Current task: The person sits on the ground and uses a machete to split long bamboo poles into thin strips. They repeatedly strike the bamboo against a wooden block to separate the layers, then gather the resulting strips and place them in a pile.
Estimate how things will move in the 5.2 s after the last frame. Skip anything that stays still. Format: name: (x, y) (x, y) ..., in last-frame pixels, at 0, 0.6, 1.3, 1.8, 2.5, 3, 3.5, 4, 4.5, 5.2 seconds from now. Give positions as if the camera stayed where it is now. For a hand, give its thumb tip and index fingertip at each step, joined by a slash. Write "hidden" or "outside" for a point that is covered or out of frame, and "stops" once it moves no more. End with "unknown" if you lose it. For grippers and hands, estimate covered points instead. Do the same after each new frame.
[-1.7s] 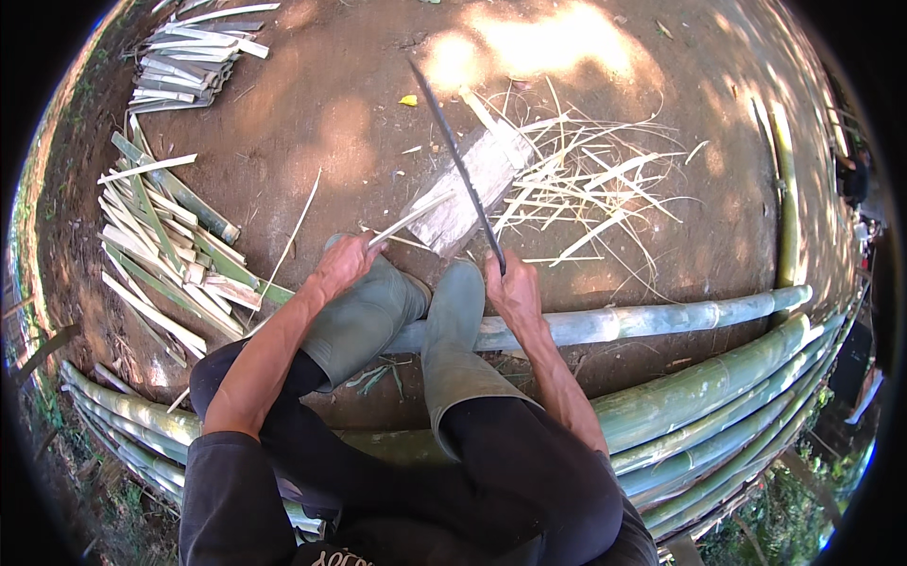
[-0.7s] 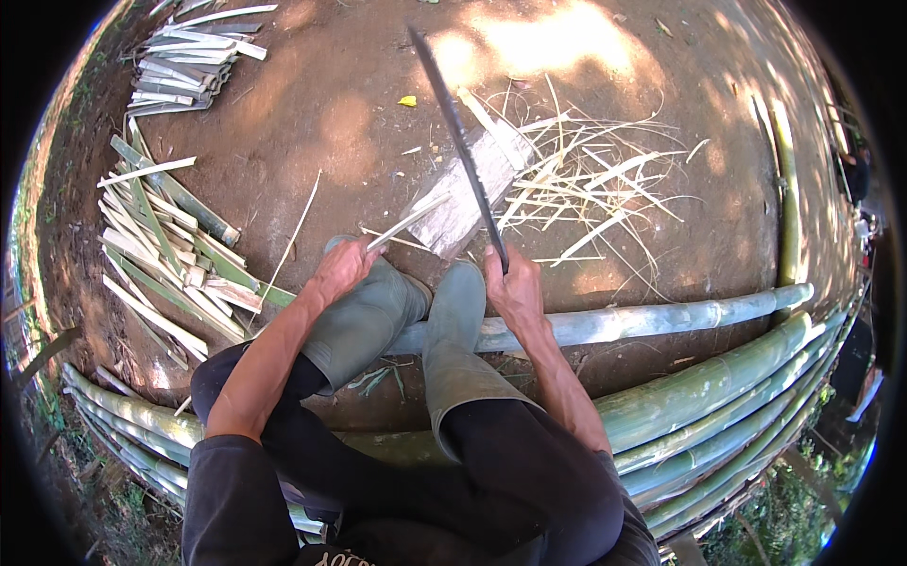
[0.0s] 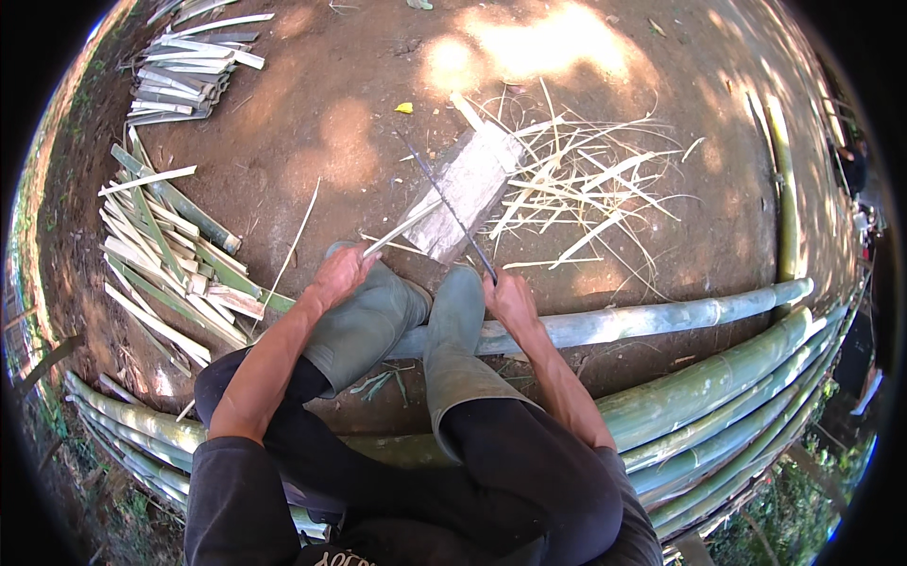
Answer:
machete with wooden handle: (459, 222) (457, 215) (483, 179) (471, 217) (473, 184) (480, 179) (480, 191) (469, 220) (466, 216) (473, 230)
long split bamboo slat: (368, 250) (366, 249) (347, 256) (371, 245) (369, 244) (368, 247) (370, 249) (372, 248) (367, 243) (345, 272)
left hand: (377, 259)/(370, 252) (377, 257)/(364, 260) (388, 245)/(369, 250) (388, 247)/(373, 254) (384, 248)/(371, 250) (384, 249)/(370, 253) (387, 251)/(373, 253) (389, 252)/(375, 254) (385, 251)/(368, 264) (339, 282)/(332, 270)
right hand: (486, 274)/(495, 283) (482, 276)/(490, 283) (492, 262)/(492, 270) (490, 266)/(495, 276) (490, 253)/(491, 265) (487, 254)/(487, 266) (489, 263)/(491, 273) (491, 271)/(496, 279) (489, 266)/(497, 278) (481, 276)/(481, 285)

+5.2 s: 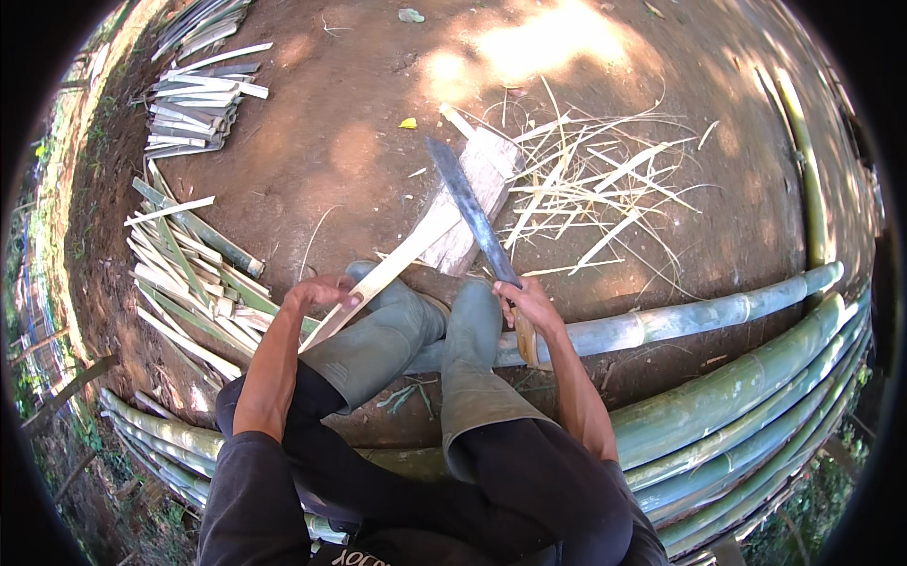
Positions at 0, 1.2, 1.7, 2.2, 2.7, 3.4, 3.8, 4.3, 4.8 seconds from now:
machete with wooden handle: (486, 241) hidden (853, 362) outside (791, 475) (743, 329) (655, 260) (583, 215) (591, 201)
long split bamboo slat: (366, 289) (29, 249) (155, 213) (265, 376) (188, 375) (214, 322) (340, 284) (376, 294) (423, 273)
right hand: (496, 287)/(498, 296) (757, 272)/(780, 211) (733, 455)/(762, 375) outside/(625, 553) (688, 497)/(684, 477) (698, 340)/(695, 343) (615, 275)/(618, 275) (549, 248)/(555, 252) (563, 240)/(567, 242)

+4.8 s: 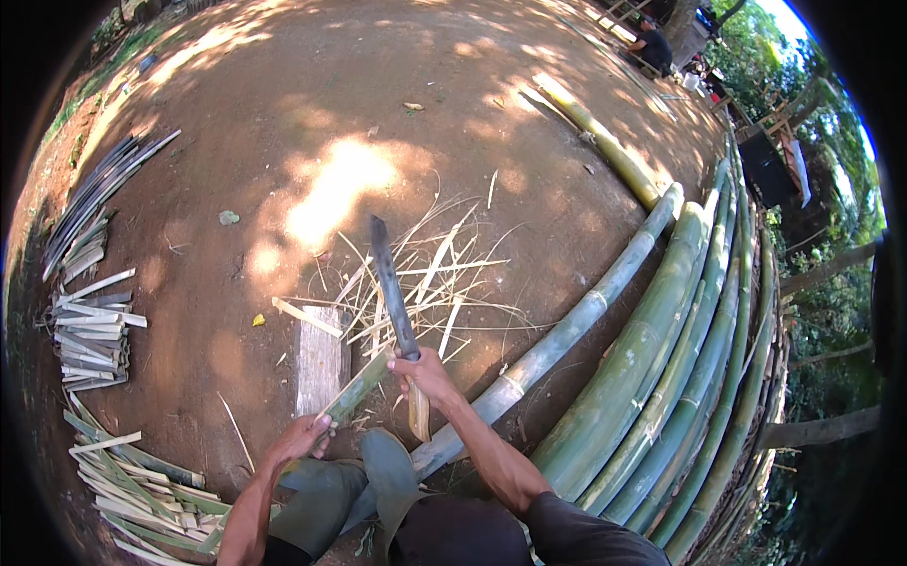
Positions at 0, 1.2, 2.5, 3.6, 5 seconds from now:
machete with wooden handle: (401, 321) (325, 341) (341, 384) (357, 390) (361, 392)
long split bamboo slat: (312, 434) (241, 485) (254, 479) (259, 482) (264, 482)
left hand: (330, 415)/(332, 434) (283, 429)/(272, 442) (287, 437)/(278, 442) (290, 438)/(280, 441) (283, 451)/(283, 422)
right hand: (395, 362)/(401, 361) (356, 409)/(364, 400) (378, 416)/(389, 414) (386, 423)/(395, 423) (396, 426)/(408, 425)

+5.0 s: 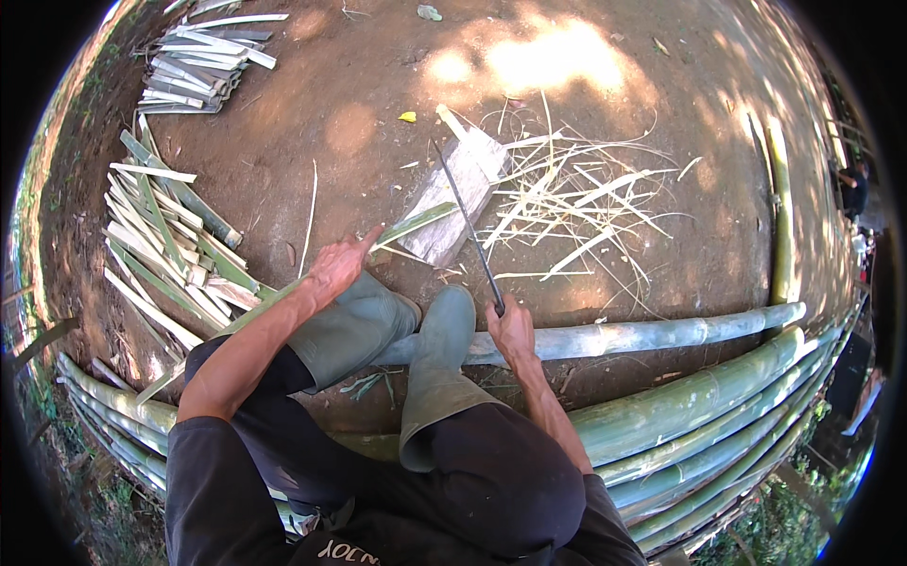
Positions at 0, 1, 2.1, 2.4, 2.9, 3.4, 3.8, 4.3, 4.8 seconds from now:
machete with wooden handle: (476, 246) (470, 192) (468, 228) (463, 191) (466, 189) (467, 196) (457, 218) (456, 217) (456, 204)
long split bamboo slat: (312, 277) (317, 261) (340, 265) (335, 261) stops
left hand: (356, 256)/(375, 226) (354, 249)/(374, 228) (362, 259)/(377, 229) (361, 255)/(375, 233) (360, 254)/(375, 237) (361, 256)/(373, 241) (356, 262)/(368, 247) (354, 261)/(368, 245) (357, 254)/(371, 238)
right hand: (488, 302)/(498, 307) (477, 266)/(485, 273) (482, 284)/(487, 288) (479, 262)/(484, 270) (476, 265)/(481, 272) stops

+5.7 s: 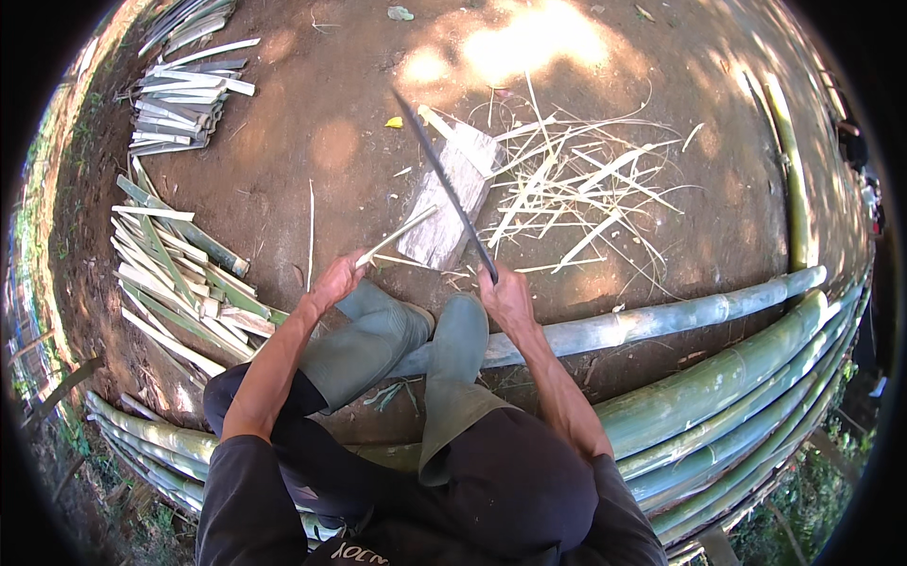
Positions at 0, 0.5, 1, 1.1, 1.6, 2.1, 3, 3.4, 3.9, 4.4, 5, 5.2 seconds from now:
machete with wooden handle: (455, 202) (474, 245) (482, 252) (485, 257) (479, 262) (667, 299) (798, 466) (821, 485) (786, 469) (811, 504) (828, 217) (669, 164)
long split bamboo slat: (336, 277) (340, 270) (333, 269) (333, 274) (302, 250) (278, 236) (293, 420) (274, 529) (351, 508) (327, 518) (207, 392) (197, 399)
left hand: (364, 267)/(373, 253) (372, 265)/(371, 262) (348, 283)/(344, 262) (327, 300)/(323, 276) (293, 263)/(295, 241) (254, 267)/(230, 224) (277, 345)/(259, 311) (241, 463)/(233, 469) (301, 483)/(315, 454) (275, 495)/(299, 437) (243, 482)/(244, 429) (238, 474)/(226, 414)
right hand: (484, 268)/(489, 275) (488, 281)/(491, 297) (496, 298)/(498, 308) (499, 307)/(499, 312) (500, 325)/(510, 339) (613, 351)/(615, 360) (702, 514)/(697, 467) (805, 499)/(791, 468) (760, 480)/(744, 459) (762, 530)/(756, 498) (752, 365)/(773, 352) (707, 353)/(727, 347)

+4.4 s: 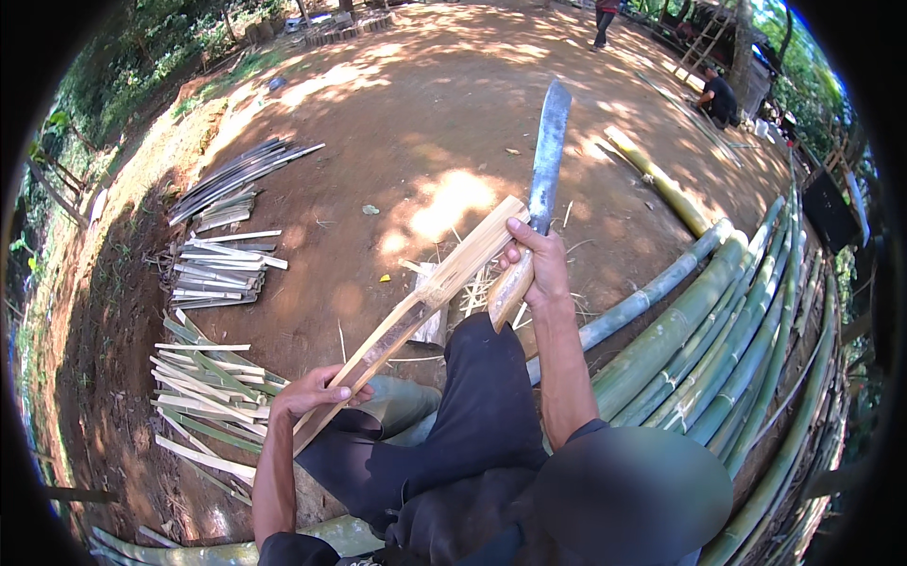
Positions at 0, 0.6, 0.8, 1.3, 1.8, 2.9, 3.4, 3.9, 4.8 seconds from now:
machete with wooden handle: (540, 207) (499, 177) (457, 204) (410, 236) (436, 190) (407, 219) (486, 149) (425, 190) (460, 161)
long split bamboo slat: (390, 335) (348, 283) (340, 290) (333, 314) (342, 319) (334, 322) (340, 311) (333, 316) (309, 286)
left hand: (351, 389)/(364, 379) (341, 354)/(343, 338) (341, 343)/(338, 323) (339, 364)/(336, 339) (343, 376)/(342, 351) (339, 399)/(353, 373) (331, 402)/(354, 386) (324, 388)/(346, 383) (291, 383)/(309, 385)
right hand: (510, 219)/(513, 225) (527, 230)/(533, 221) (518, 245)/(520, 236) (489, 242)/(491, 236) (494, 226)/(496, 221) (486, 225)/(490, 221) (519, 206)/(524, 204) (490, 226)/(493, 223) (490, 229)/(492, 223)

